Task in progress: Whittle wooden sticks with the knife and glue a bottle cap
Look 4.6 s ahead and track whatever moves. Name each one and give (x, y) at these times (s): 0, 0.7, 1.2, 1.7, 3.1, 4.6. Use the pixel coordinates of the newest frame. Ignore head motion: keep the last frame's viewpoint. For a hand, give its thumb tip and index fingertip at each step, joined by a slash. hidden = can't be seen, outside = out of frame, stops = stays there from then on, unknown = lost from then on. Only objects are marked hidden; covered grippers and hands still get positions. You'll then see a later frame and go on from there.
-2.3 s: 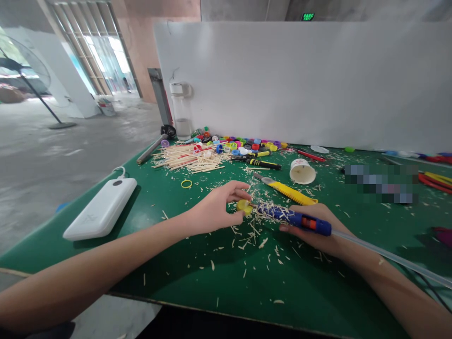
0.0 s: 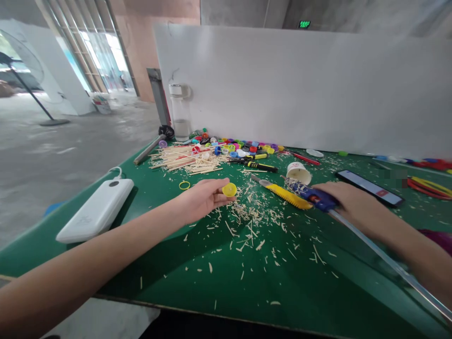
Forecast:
yellow bottle cap: (230, 190) (229, 187) (231, 190) (232, 192) (242, 212) (258, 198)
blue hot glue gun: (315, 197) (311, 185) (311, 181) stops
left hand: (231, 178)/(233, 185) (227, 176)/(232, 182) (229, 179)/(232, 185) (231, 180)/(233, 185) (249, 199)/(243, 192) (245, 203)/(244, 209)
right hand: (319, 205)/(308, 192) (318, 190)/(316, 181) (313, 186)/(314, 168) (312, 182)/(318, 168) (253, 219)/(244, 193) (257, 206)/(259, 187)

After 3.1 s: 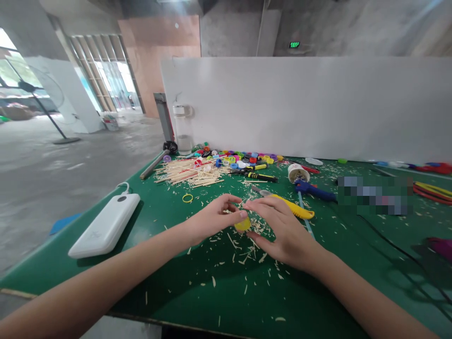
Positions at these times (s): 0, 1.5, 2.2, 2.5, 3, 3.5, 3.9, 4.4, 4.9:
yellow bottle cap: (242, 224) (257, 209) (267, 199) (266, 200) (253, 205) (258, 202) (259, 202) (250, 207) (249, 208)
left hand: (249, 211)/(243, 203) (244, 215)/(244, 220) (244, 226)/(240, 227) (247, 231)/(233, 229) (258, 231)/(256, 218) (255, 221)/(249, 229) (245, 214)/(247, 211) (245, 215)/(239, 221) (241, 213)/(241, 217)
right hand: (254, 231)/(243, 205) (257, 217)/(258, 199) (270, 194)/(266, 192) (270, 196)/(265, 192) (259, 206)/(251, 197) (264, 201)/(254, 195) (267, 200)/(252, 197) (255, 209)/(248, 199) (254, 214)/(247, 199)

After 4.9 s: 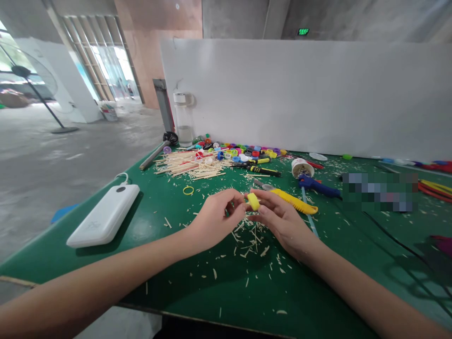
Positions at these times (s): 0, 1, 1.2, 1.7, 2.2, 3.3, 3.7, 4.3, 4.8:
yellow bottle cap: (253, 202) (254, 201) (254, 201) (254, 201) (254, 202) (257, 199) (261, 197) (253, 200) (265, 191)
left hand: (245, 206)/(244, 210) (246, 206)/(247, 211) (247, 206)/(248, 211) (248, 205)/(248, 211) (247, 206)/(247, 210) (232, 194)/(229, 210) (236, 198)/(232, 203) (249, 207)/(246, 205) (242, 200)/(241, 192)
right hand: (258, 207)/(251, 192) (259, 207)/(252, 193) (260, 206)/(253, 192) (260, 207)/(253, 193) (260, 208)/(253, 193) (263, 204)/(257, 191) (266, 201)/(259, 189) (258, 206)/(253, 193) (268, 195)/(264, 186)

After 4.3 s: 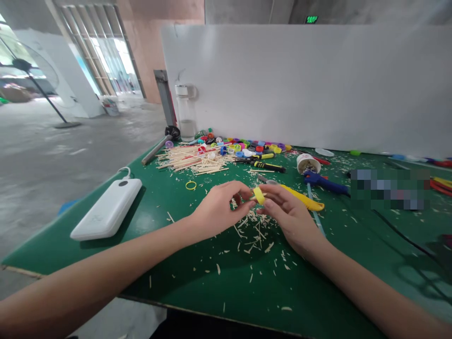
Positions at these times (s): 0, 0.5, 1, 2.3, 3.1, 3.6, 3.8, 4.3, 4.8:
yellow bottle cap: (258, 195) (271, 186) (275, 184) (269, 189) (264, 194) (266, 193) (266, 192) (260, 198) (259, 199)
left hand: (254, 203)/(251, 200) (247, 195)/(245, 187) (241, 183)/(241, 189) (249, 196)/(245, 168) (247, 190)/(247, 188) (254, 207)/(258, 182) (246, 203)/(256, 184) (251, 204)/(252, 206) (252, 205)/(252, 207)
right hand: (263, 201)/(258, 188) (275, 190)/(270, 181) (279, 186)/(274, 179) (276, 189)/(269, 183) (272, 194)/(265, 187) (272, 193)/(265, 186) (273, 192)/(267, 185) (264, 205)/(260, 189) (264, 208)/(258, 190)

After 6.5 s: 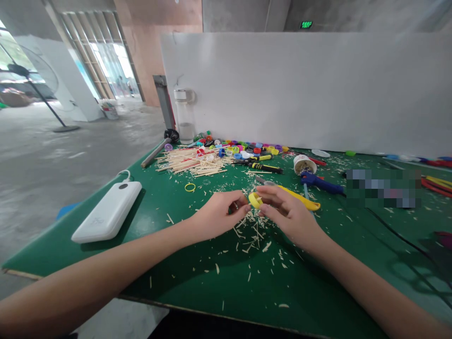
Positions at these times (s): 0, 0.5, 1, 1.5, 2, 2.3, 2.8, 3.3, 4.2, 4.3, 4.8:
yellow bottle cap: (255, 201) (255, 200) (254, 200) (255, 200) (255, 200) (255, 200) (255, 200) (256, 199) (258, 144) (257, 144) hidden
left hand: (248, 208)/(244, 214) (248, 207)/(246, 210) (246, 205)/(246, 211) (249, 205)/(246, 209) (247, 202)/(246, 210) (249, 205)/(247, 208) (247, 206)/(245, 212) (244, 210)/(245, 202) (248, 213)/(240, 213) (247, 213)/(240, 215) (250, 218)/(244, 219)
right hand: (261, 206)/(255, 190) (261, 205)/(254, 191) (260, 207)/(254, 192) (261, 206)/(253, 192) (261, 206)/(253, 191) (261, 206)/(254, 191) (260, 206)/(254, 191) (261, 204)/(255, 190) (257, 143)/(259, 142) (256, 144)/(259, 143) (256, 149)/(263, 145)

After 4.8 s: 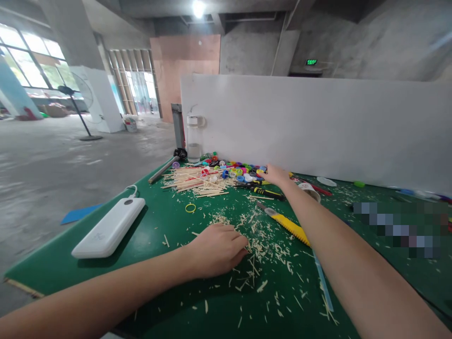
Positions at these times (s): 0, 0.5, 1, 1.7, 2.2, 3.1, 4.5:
left hand: (246, 252)/(239, 251) (252, 276)/(244, 267) (198, 189)/(203, 188) (214, 178)/(216, 186) (191, 187)/(196, 182) (187, 188)/(191, 184) (191, 165)/(197, 164)
right hand: (259, 174)/(266, 171) (260, 194)/(252, 181) (309, 273)/(287, 250) (282, 223)/(274, 217) (275, 228)/(267, 220) stops

